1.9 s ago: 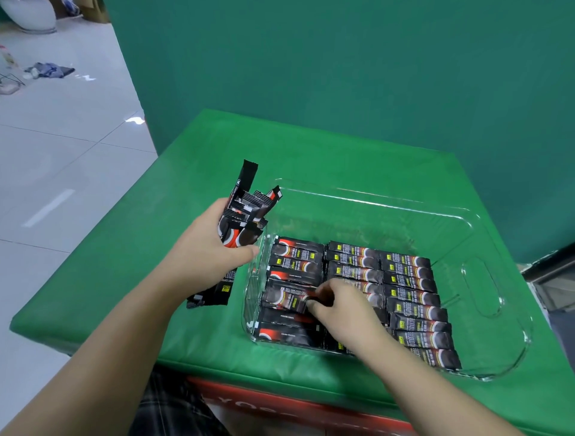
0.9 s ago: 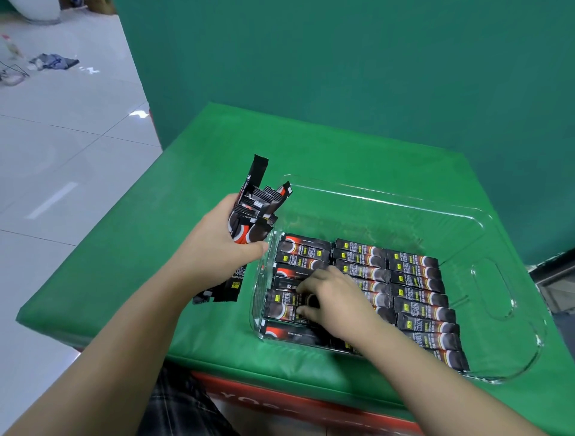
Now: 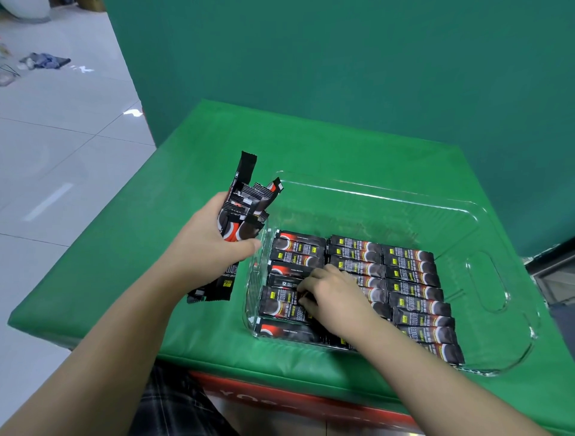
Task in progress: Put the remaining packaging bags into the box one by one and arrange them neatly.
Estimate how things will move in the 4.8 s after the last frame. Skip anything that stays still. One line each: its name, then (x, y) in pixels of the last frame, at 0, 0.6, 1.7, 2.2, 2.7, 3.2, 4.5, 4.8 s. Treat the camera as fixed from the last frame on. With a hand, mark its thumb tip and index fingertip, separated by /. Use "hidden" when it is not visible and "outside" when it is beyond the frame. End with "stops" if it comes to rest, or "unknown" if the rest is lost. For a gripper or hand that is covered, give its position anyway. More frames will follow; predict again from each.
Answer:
bunch of black coffee sachets: (238, 220) (238, 221) (250, 228) (255, 229) (256, 228) (257, 228) (261, 231) (259, 232)
black coffee sachet: hidden hidden hidden (307, 293) (291, 327) stops
black coffee sachet: hidden hidden hidden hidden hidden hidden (283, 217) (301, 215)
left hand: (264, 240)/(255, 212) (263, 241)/(255, 213) (266, 251)/(265, 210) (270, 248)/(272, 202) (271, 248)/(271, 203) (272, 249)/(271, 205) (271, 255)/(284, 208) (275, 253)/(282, 210)
right hand: (298, 293)/(293, 281) (298, 292)/(277, 278) (286, 217)/(288, 183) (330, 292)/(331, 297) (291, 297)/(291, 300) (292, 334)/(289, 324) (289, 223)/(288, 204) (324, 204)/(330, 210)

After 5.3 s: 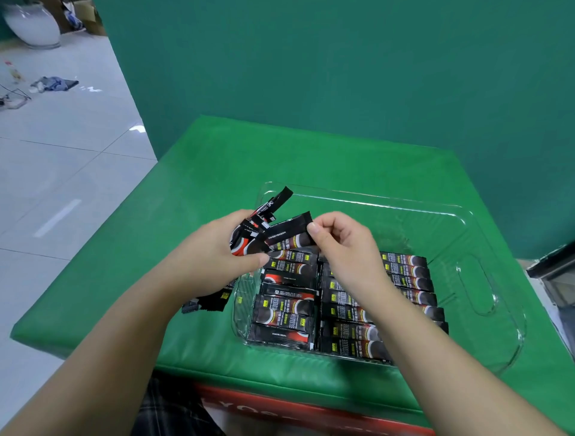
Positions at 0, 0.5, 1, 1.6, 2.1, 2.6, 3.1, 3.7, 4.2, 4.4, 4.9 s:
bunch of black coffee sachets: (244, 240) (245, 238) (245, 237) (245, 238) (245, 237) (246, 237) (245, 236) (255, 242) stops
black coffee sachet: (282, 232) (314, 234) (293, 237) (298, 236) (292, 243) (289, 243) (286, 240) (298, 234) stops
black coffee sachet: hidden hidden hidden hidden hidden hidden hidden (296, 213) (292, 259) stops
left hand: (271, 254)/(264, 213) (268, 252)/(266, 223) (268, 254)/(266, 229) (269, 253)/(267, 223) (269, 253)/(267, 230) (268, 254)/(267, 230) (269, 253)/(268, 228) (269, 259)/(279, 201) stops
right hand: (308, 225)/(303, 232) (339, 230)/(336, 239) (315, 234)/(313, 244) (322, 235)/(332, 254) (291, 260)/(304, 251) (294, 259)/(297, 246) (289, 248)/(290, 239) (311, 211)/(315, 215) (308, 253)/(308, 255) (295, 261)/(305, 246) (284, 245)/(283, 233)

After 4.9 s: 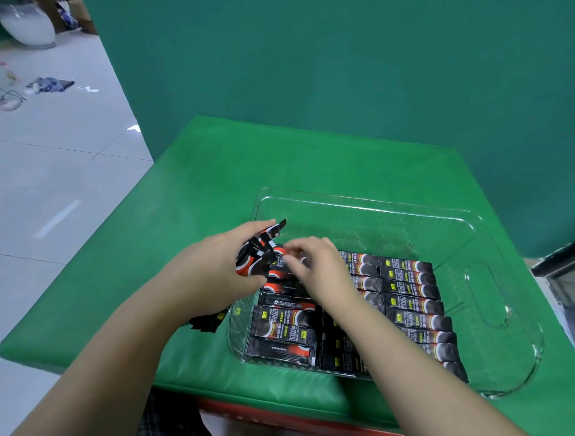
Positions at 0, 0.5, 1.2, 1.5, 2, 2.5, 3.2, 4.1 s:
black coffee sachet: hidden (292, 230) (288, 288) (282, 288) (282, 287) (288, 288) stops
black coffee sachet: hidden hidden hidden hidden hidden hidden (290, 287) (284, 299)
right hand: (282, 254)/(282, 241) (319, 215)/(315, 218) (294, 283)/(301, 269) (283, 286)/(290, 271) (283, 290)/(288, 272) (283, 237)/(276, 223) (320, 278)/(313, 279) (283, 244)/(274, 233)

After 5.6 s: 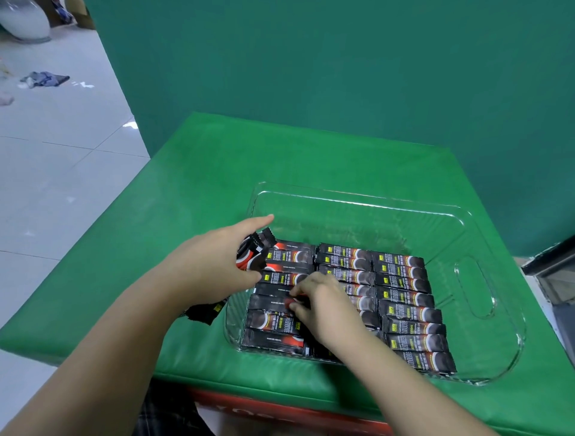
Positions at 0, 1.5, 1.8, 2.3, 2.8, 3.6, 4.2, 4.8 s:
black coffee sachet: hidden hidden hidden hidden (268, 255) (273, 338) stops
right hand: (290, 297)/(289, 288) (279, 323)/(282, 297) (277, 321)/(280, 299) (269, 250)/(264, 242) (281, 249)/(289, 253) (290, 333)/(288, 338) (245, 260)/(256, 251) (283, 237)/(276, 233)

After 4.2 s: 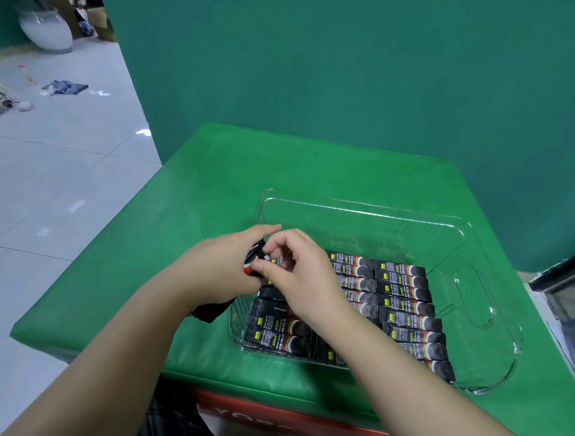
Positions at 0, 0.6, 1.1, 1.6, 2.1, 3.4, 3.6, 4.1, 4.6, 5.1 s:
black coffee sachet: hidden (271, 256) (270, 264) (275, 258) (280, 261) (301, 249) (300, 251) (298, 249) (294, 245) (294, 245)
black coffee sachet: hidden hidden hidden hidden hidden (275, 247) (275, 246) (273, 246) (273, 250) (314, 226)
right hand: (251, 262)/(262, 254) (288, 241)/(282, 238) (275, 246)/(290, 254) (286, 249)/(293, 242) (281, 261)/(285, 256) (309, 245)/(319, 240) (307, 254)/(311, 250) (292, 248)/(291, 243) (320, 231)/(315, 239) (328, 225)/(331, 230)

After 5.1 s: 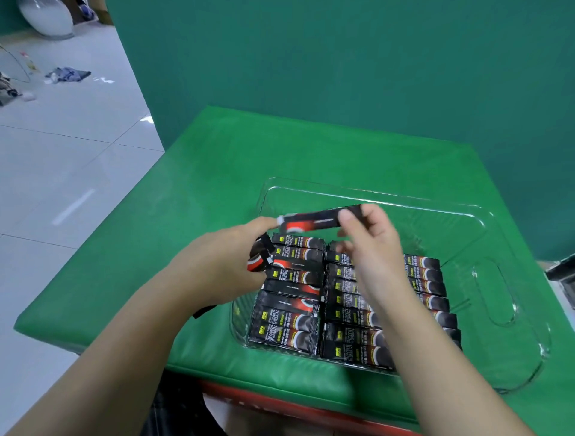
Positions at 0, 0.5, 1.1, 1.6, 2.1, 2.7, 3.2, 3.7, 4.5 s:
black coffee sachet: (319, 219) (324, 249) (293, 253) (292, 254) (292, 254) (292, 254) hidden hidden hidden
black coffee sachet: hidden hidden hidden hidden (282, 235) (325, 247) (297, 256) (290, 260) hidden
right hand: (336, 216)/(339, 221) (317, 253)/(315, 239) (302, 258)/(306, 244) (287, 235)/(284, 237) (307, 219)/(307, 222) (351, 243)/(348, 252) (317, 249)/(316, 245) (295, 260)/(300, 249) (253, 261)/(272, 254)

